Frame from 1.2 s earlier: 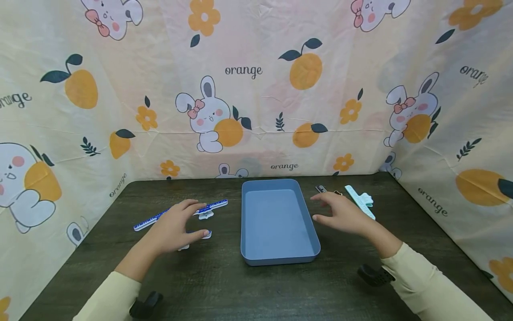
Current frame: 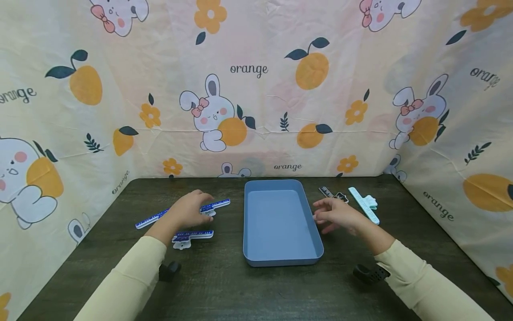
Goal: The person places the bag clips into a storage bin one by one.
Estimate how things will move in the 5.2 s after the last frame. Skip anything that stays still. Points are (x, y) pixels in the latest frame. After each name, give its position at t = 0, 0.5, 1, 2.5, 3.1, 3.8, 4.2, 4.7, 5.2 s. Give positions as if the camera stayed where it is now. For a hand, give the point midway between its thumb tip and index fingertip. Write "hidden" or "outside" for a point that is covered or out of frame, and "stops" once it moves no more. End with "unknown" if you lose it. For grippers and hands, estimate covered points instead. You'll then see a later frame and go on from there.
blue and white bag clip: (208, 209) (208, 209) (209, 208) (213, 202) (222, 199) (234, 195) (245, 196) (256, 197) (267, 196)
left hand: (211, 210) (215, 209) (214, 208) (217, 203) (228, 201) (241, 198) (253, 200) (264, 201) (274, 199)

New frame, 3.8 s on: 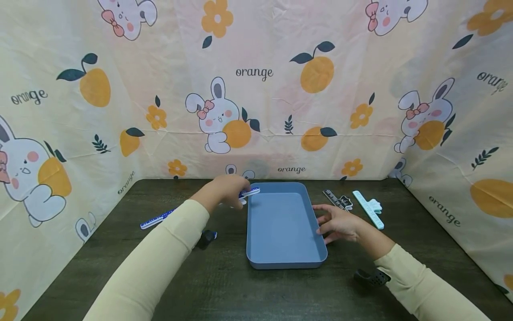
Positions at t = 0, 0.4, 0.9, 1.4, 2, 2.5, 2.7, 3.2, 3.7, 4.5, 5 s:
blue and white bag clip: (238, 197) (249, 198) (260, 199) (271, 198) (278, 200) (279, 203) (280, 204) (277, 207) stops
left hand: (245, 200) (256, 202) (268, 203) (278, 201) (285, 204) (288, 207) (290, 206) (286, 209) (283, 208) (286, 206) (292, 211)

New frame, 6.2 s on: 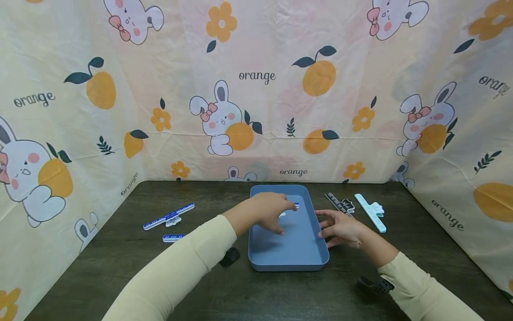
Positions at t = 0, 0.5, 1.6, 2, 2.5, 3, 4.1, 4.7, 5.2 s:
left hand: (291, 223) (275, 216) (232, 216) (220, 222) (208, 230) (201, 240) (199, 246) (202, 243) (206, 239)

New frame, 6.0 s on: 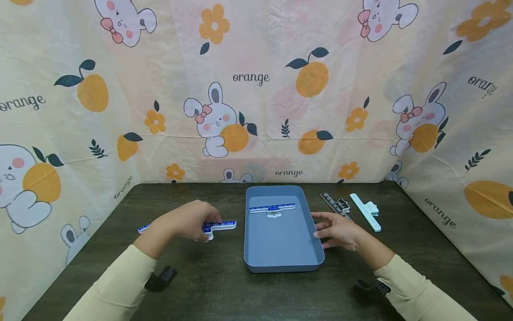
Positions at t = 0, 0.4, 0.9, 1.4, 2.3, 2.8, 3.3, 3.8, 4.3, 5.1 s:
blue and white bag clip: (207, 228) (214, 227) (223, 224) (239, 224) (259, 225) (271, 222) (278, 221) (281, 225) (277, 227) (278, 228)
left hand: (214, 233) (222, 231) (232, 230) (247, 231) (267, 231) (279, 230) (287, 229) stops

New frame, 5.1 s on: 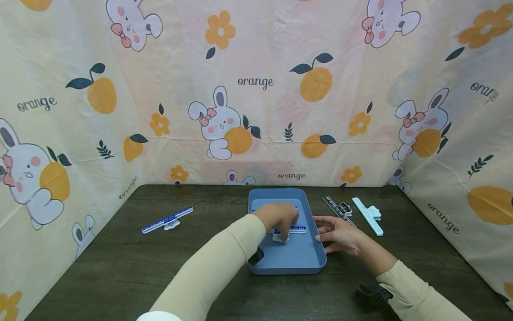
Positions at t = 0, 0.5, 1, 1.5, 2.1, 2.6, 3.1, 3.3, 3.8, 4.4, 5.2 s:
left hand: (291, 235) (290, 233) (288, 233) (286, 235) (280, 231) (267, 232) (254, 228) (248, 227) (231, 223) (212, 220) (192, 217)

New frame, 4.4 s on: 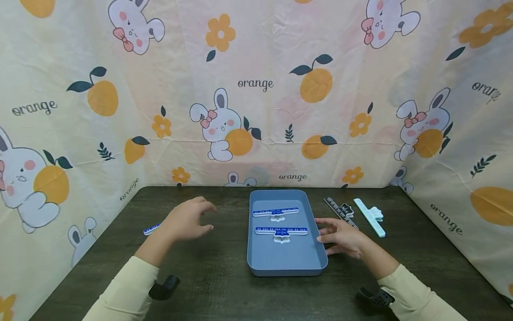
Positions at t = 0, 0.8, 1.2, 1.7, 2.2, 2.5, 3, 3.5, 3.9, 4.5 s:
blue and white bag clip: (169, 222) (169, 222) (169, 222) (170, 221) (170, 222) (171, 222) (173, 223) (178, 220) (185, 219) (199, 215)
left hand: (213, 221) (193, 218) (186, 219) (180, 220) (178, 222) (178, 223) (181, 224) (186, 222) (193, 221) (206, 217)

